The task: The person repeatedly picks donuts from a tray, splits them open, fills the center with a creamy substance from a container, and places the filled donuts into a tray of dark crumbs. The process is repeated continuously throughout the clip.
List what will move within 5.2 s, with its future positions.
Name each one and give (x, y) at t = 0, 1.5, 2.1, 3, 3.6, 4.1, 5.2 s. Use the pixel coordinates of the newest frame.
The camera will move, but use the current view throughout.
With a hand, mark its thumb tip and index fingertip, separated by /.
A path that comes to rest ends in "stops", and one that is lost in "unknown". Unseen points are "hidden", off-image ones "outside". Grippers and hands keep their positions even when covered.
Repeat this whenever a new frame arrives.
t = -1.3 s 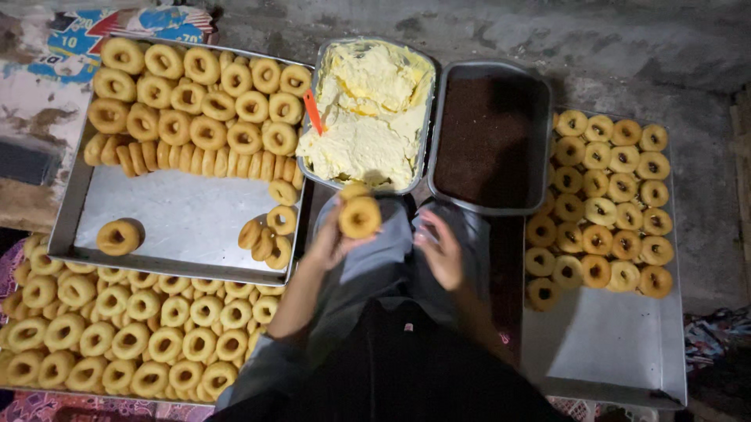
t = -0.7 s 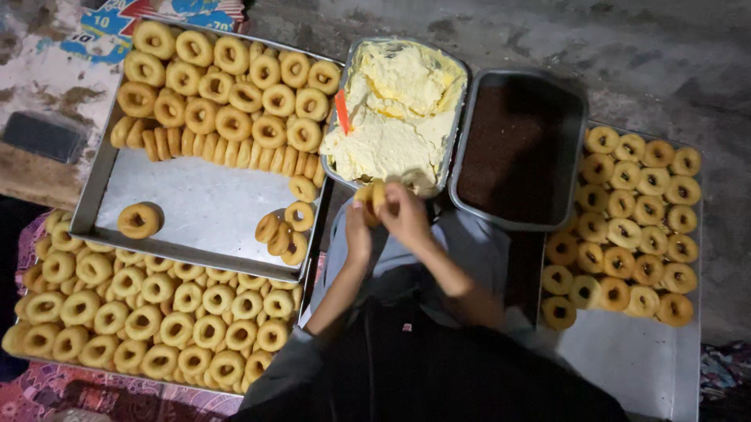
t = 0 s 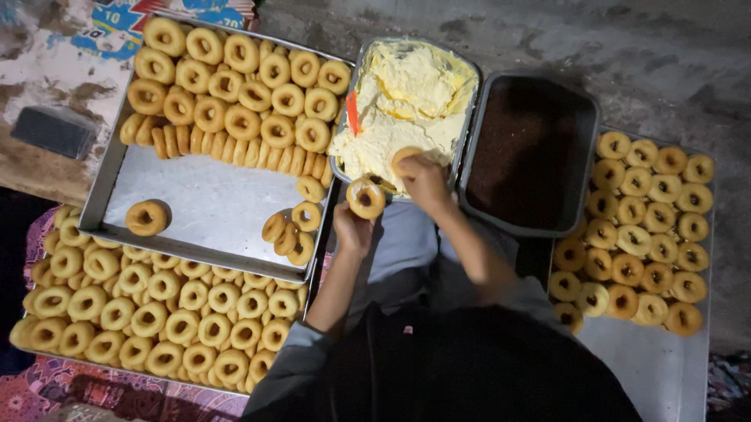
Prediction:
golden ring donut: (406, 162) (425, 190) (530, 193) (628, 304) (562, 344) hidden (564, 356)
golden ring donut: (365, 198) (407, 193) (495, 187) hidden hidden hidden hidden
golden ring donut: (275, 227) (275, 227) (275, 227) (275, 227) (278, 215) (273, 217) (459, 240)
golden ring donut: (286, 238) (286, 238) (286, 238) (286, 238) hidden hidden (303, 220)
pale ring donut: (300, 247) (300, 247) (300, 247) (300, 247) (300, 247) (300, 247) (333, 237)
left hand: (344, 198)/(362, 185) (398, 193)/(411, 183) (492, 188)/(489, 184) (438, 176)/(437, 162) (287, 214)/(251, 211) (292, 212)/(268, 211) (331, 225)/(304, 222)
right hand: (398, 178)/(395, 166) (432, 203)/(429, 193) (543, 194)/(538, 187) (633, 307)/(628, 299) (568, 336)/(569, 328) (588, 289)/(611, 288) (460, 235)/(464, 223)

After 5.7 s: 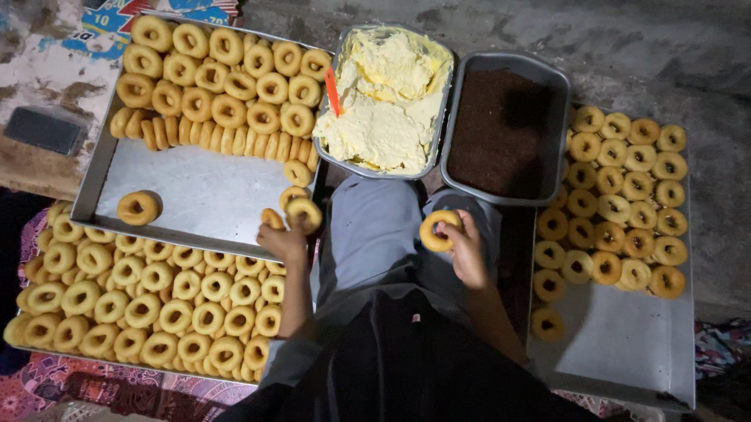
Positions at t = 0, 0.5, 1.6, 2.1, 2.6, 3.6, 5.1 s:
golden ring donut: (440, 230) (394, 225) (380, 128) (376, 130) (386, 127) (370, 138) (503, 128)
golden ring donut: (272, 220) (360, 202) (344, 195) (351, 185) (350, 173) (355, 173) hidden
pale ring donut: (303, 215) (226, 166) stops
left hand: (297, 218)/(269, 226) (376, 205)/(360, 197) (322, 197)/(337, 187) (336, 189)/(347, 180) (337, 182)/(347, 172) (343, 183)/(353, 173) (462, 154)/(473, 152)
right hand: (442, 224)/(446, 216) (407, 208)/(396, 202) (381, 154)/(378, 140) (374, 160)/(374, 148) (379, 153)/(380, 141) (372, 172)/(371, 158) (493, 153)/(502, 137)

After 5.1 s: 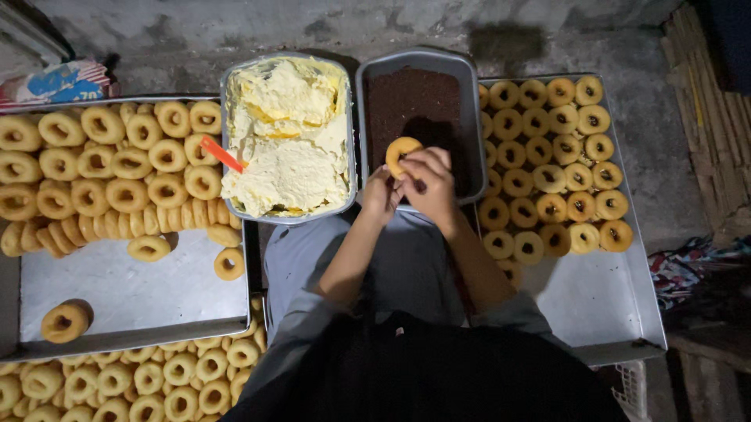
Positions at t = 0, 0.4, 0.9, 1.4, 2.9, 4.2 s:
golden ring donut: (404, 156) (477, 185) (557, 330) (517, 350) hidden hidden
golden ring donut: (229, 264) (229, 264) (229, 264) (229, 254) (285, 260) (278, 234)
pale ring donut: (224, 236) (224, 236) (224, 236) (224, 236) (297, 251) (286, 226)
left hand: (388, 168)/(399, 163) (409, 177)/(396, 160) (212, 270)/(202, 269) (228, 247)/(208, 260) (260, 246)/(288, 239) (265, 233)/(277, 216)
right hand: (410, 171)/(413, 155) (491, 188)/(480, 173) (561, 318)/(554, 307) (508, 353)/(502, 326) (290, 277)/(278, 259) (288, 245)/(277, 230)

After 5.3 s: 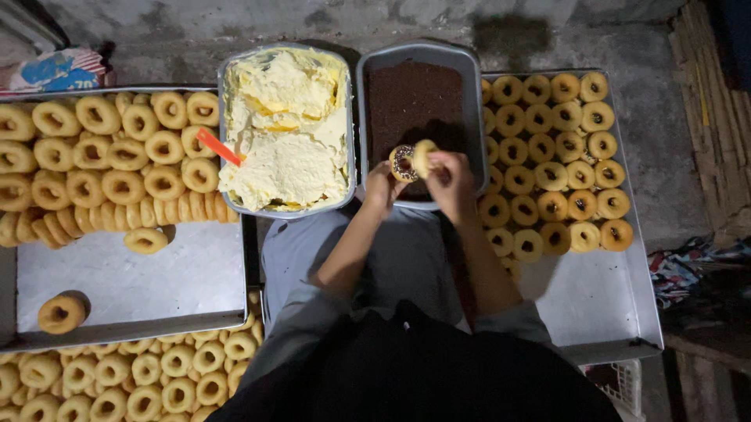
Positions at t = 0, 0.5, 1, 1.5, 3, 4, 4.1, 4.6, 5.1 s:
pale ring donut: (146, 240) (146, 240) (146, 240) (146, 240) (333, 241) (273, 215) (285, 190) (300, 197) (343, 201)
pale ring donut: (425, 158) (474, 181) (536, 279) stops
golden ring donut: (61, 314) (61, 314) (61, 314) (61, 314) (309, 254) (274, 226) (278, 222) (285, 220) (319, 210)
left hand: (389, 162)/(400, 160) (407, 167)/(401, 156) (211, 258)/(198, 252) (136, 246)/(108, 251) (288, 240)/(305, 225) (252, 226)/(270, 207) (252, 226)/(271, 207) (260, 222)/(281, 205) (297, 211)/(315, 196)
right hand: (430, 173)/(432, 158) (493, 183)/(479, 174) (531, 283)/(539, 275) (559, 256)/(579, 260) (331, 259)/(331, 239) (286, 223)/(273, 211) (293, 209)/(280, 196) (301, 226)/(288, 210) (346, 224)/(334, 208)

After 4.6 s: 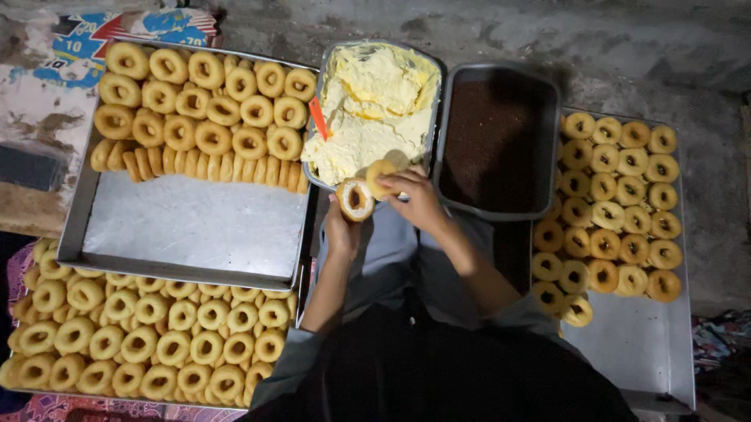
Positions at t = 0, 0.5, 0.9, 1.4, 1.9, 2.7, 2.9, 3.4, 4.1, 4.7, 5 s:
pale ring donut: (383, 178) (420, 189) (492, 183) (504, 185) (500, 178) (603, 305) (607, 303) (610, 311) stops
golden ring donut: (356, 199) (393, 196) (450, 187) (483, 166) (504, 178) hidden hidden hidden hidden hidden hidden
pale ring donut: hidden hidden hidden hidden hidden hidden hidden (330, 221) (379, 164) (383, 164) (361, 187)
left hand: (333, 196)/(354, 185) (369, 194)/(387, 184) (434, 188)/(441, 185) (467, 169)/(471, 169) (481, 177)/(487, 177) (275, 184)/(261, 180) (303, 174)/(279, 162) (323, 226)/(315, 223) (331, 213)/(349, 209) (332, 207)/(351, 197) (332, 202)/(352, 198)
right hand: (379, 204)/(373, 186) (420, 210)/(417, 192) (489, 187)/(491, 176) (513, 188)/(514, 187) (528, 183)/(521, 173) (620, 304)/(628, 313) (628, 299)/(649, 313) (408, 230)/(410, 208) (376, 189)/(373, 174) (378, 184)/(372, 173) (372, 205)/(366, 193)

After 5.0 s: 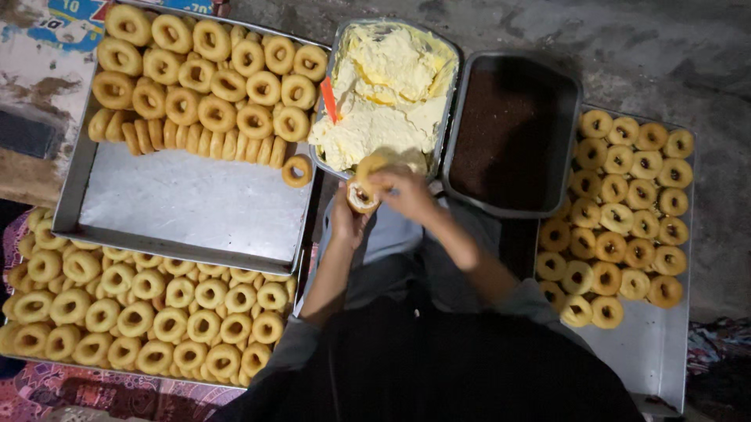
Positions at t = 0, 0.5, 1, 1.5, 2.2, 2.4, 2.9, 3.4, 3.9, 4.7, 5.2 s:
pale ring donut: (374, 172) (417, 181) (543, 180) (521, 152) (636, 340) (596, 339) (572, 337) stops
golden ring donut: (363, 196) (386, 193) (478, 181) hidden hidden hidden hidden hidden hidden hidden hidden
golden ring donut: (297, 170) (297, 170) (297, 170) (297, 170) (297, 170) (297, 170) (293, 164) (299, 195) (389, 232) (358, 180) (354, 185)
golden ring donut: hidden hidden hidden hidden hidden hidden hidden (293, 181) (378, 235) (346, 198) (342, 197)
left hand: (339, 184)/(360, 181) (368, 185)/(386, 180) (475, 187)/(479, 176) (472, 159)/(485, 159) (350, 172)/(358, 169) (283, 194)/(285, 189) (300, 160)/(276, 161) (301, 194)/(290, 193) (366, 218)/(384, 215) (329, 194)/(347, 184) (321, 190)/(345, 180)
right hand: (382, 190)/(376, 178) (420, 198)/(419, 184) (540, 187)/(535, 179) (512, 167)/(522, 150) (629, 351)/(621, 340) (594, 350)/(589, 342) (611, 331)/(619, 339) (503, 243)/(509, 236) (399, 221)/(393, 208) (361, 196)/(360, 181) (360, 203)/(357, 186)

